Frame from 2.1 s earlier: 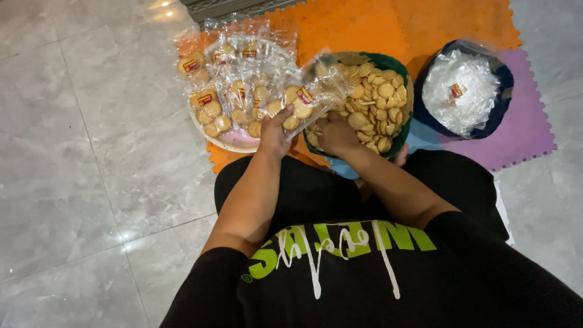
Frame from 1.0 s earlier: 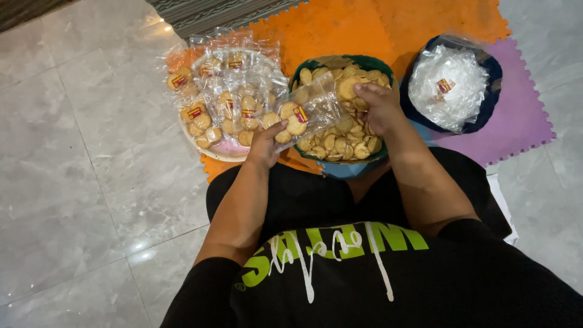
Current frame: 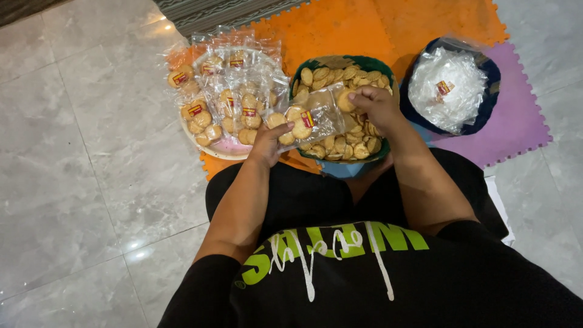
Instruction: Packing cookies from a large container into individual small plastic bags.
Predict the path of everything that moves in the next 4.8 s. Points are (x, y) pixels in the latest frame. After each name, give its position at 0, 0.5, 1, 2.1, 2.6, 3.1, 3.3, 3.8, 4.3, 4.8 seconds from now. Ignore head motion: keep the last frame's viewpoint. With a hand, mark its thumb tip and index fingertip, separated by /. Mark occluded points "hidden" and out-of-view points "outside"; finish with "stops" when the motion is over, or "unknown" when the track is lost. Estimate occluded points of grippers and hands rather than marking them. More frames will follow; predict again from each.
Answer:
round golden cookie: (346, 100) (345, 101) (335, 117) (319, 113) (316, 110) (316, 113) (316, 114) (316, 120) hidden hidden
round golden cookie: hidden hidden hidden (358, 99) (352, 92) (347, 100) (338, 108) (331, 114) (326, 112) (321, 113)
right hand: (349, 95)/(355, 100) (348, 96)/(353, 104) (346, 109)/(349, 115) (355, 104)/(352, 86) (355, 92)/(360, 77) (349, 100)/(356, 89) (344, 104)/(348, 96) (340, 112)/(337, 95) (340, 115)/(340, 98) (336, 120)/(334, 108)

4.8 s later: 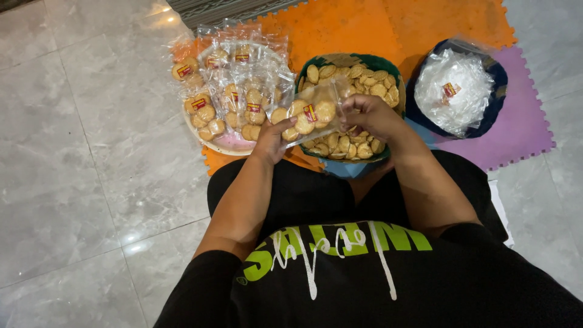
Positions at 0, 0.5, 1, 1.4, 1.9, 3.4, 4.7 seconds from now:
clear plastic bag with red and yellow label: (310, 114) (310, 114) (316, 113) (328, 132) (342, 161) (331, 152) (325, 152)
left hand: (295, 121)/(287, 112) (295, 121)/(288, 113) (295, 121)/(297, 117) (277, 109)/(314, 126) (342, 151)/(343, 140) (308, 116)/(314, 124) (313, 120)/(311, 123)
right hand: (341, 119)/(339, 106) (342, 122)/(338, 107) (343, 117)/(338, 95) (358, 128)/(346, 112) (358, 144)/(352, 138) (336, 113)/(337, 114) (336, 118)/(338, 116)

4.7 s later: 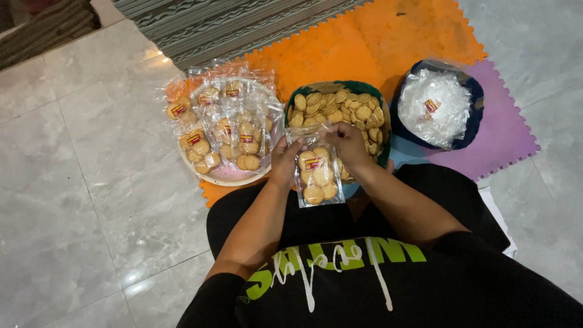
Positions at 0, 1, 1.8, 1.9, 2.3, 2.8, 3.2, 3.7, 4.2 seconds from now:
clear plastic bag with red and yellow label: (315, 168) (317, 172) (326, 171) (324, 169) (325, 169) (322, 168) (321, 168) (324, 171) (314, 171)
right hand: (322, 136)/(323, 133) (323, 137)/(328, 138) (313, 145)/(320, 144) (317, 142)/(320, 141) (320, 141)/(321, 140) (323, 134)/(323, 136) (322, 138)/(323, 137) (313, 144)/(321, 144) (327, 132)/(328, 134)

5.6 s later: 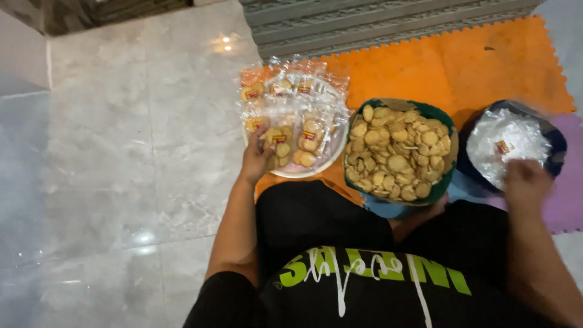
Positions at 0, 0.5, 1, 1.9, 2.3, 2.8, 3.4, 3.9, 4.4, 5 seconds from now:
clear plastic bag with red and yellow label: (278, 141) (284, 135) (315, 134) stops
clear plastic bag with red and yellow label: (503, 147) (503, 147) (503, 147) (503, 147) (503, 147) (503, 147) (503, 147) (518, 147) (525, 148) (468, 170)
left hand: (272, 149)/(266, 128) (283, 144)/(267, 119) (376, 209)/(386, 181) (361, 213)/(372, 187) (407, 227)/(422, 205) (390, 213)/(403, 201) (397, 210)/(404, 199) (396, 210)/(404, 196) (378, 197)/(385, 185) (372, 180)/(381, 176)

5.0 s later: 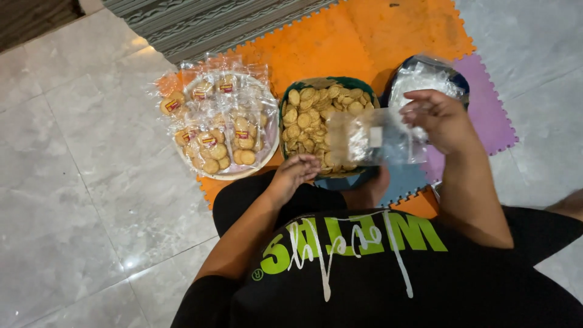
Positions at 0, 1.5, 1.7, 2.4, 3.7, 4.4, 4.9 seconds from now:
clear plastic bag with red and yellow label: hidden (328, 165) (325, 165) (325, 165) (314, 151) (320, 159) (316, 161)
round golden cookie: hidden hidden hidden hidden hidden (346, 119) (334, 121)
left hand: (308, 165)/(316, 158) (310, 113)/(341, 107) (311, 115)/(343, 113) (329, 133)/(341, 116) (284, 135)/(315, 136) (292, 136)/(322, 143) (295, 136)/(326, 146)
right hand: (410, 117)/(407, 97) (340, 135)/(342, 115) (338, 138)/(342, 119) (336, 149)/(341, 146) (334, 142)/(340, 127) (351, 123)/(358, 112) (341, 121)/(345, 112)

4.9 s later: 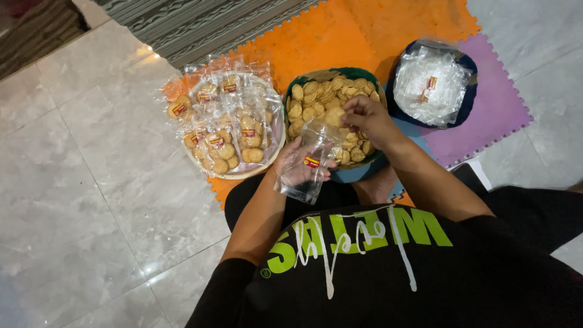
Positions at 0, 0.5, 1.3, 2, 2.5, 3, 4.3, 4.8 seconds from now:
clear plastic bag with red and yellow label: (311, 162) (312, 165) (313, 129) (300, 118) (296, 120) (304, 119) (316, 129) (318, 132)
round golden cookie: (335, 117) (329, 126) (323, 125) (291, 121) (285, 124) (294, 122) (306, 129) (309, 130)
round golden cookie: hidden hidden hidden hidden hidden hidden (341, 118) (332, 133)
left hand: (297, 134)/(329, 142) (299, 135)/(332, 144) (300, 140)/(307, 128) (294, 131)/(288, 124) (288, 132)/(284, 129) (298, 130)/(292, 126) (307, 138)/(302, 134) (310, 138)/(304, 136)
right hand: (343, 117)/(346, 107) (338, 123)/(338, 113) (338, 122)/(341, 117) (351, 97)/(348, 98) (327, 115)/(330, 109) (319, 116)/(321, 108) (343, 117)/(342, 109) (335, 136)/(333, 123)

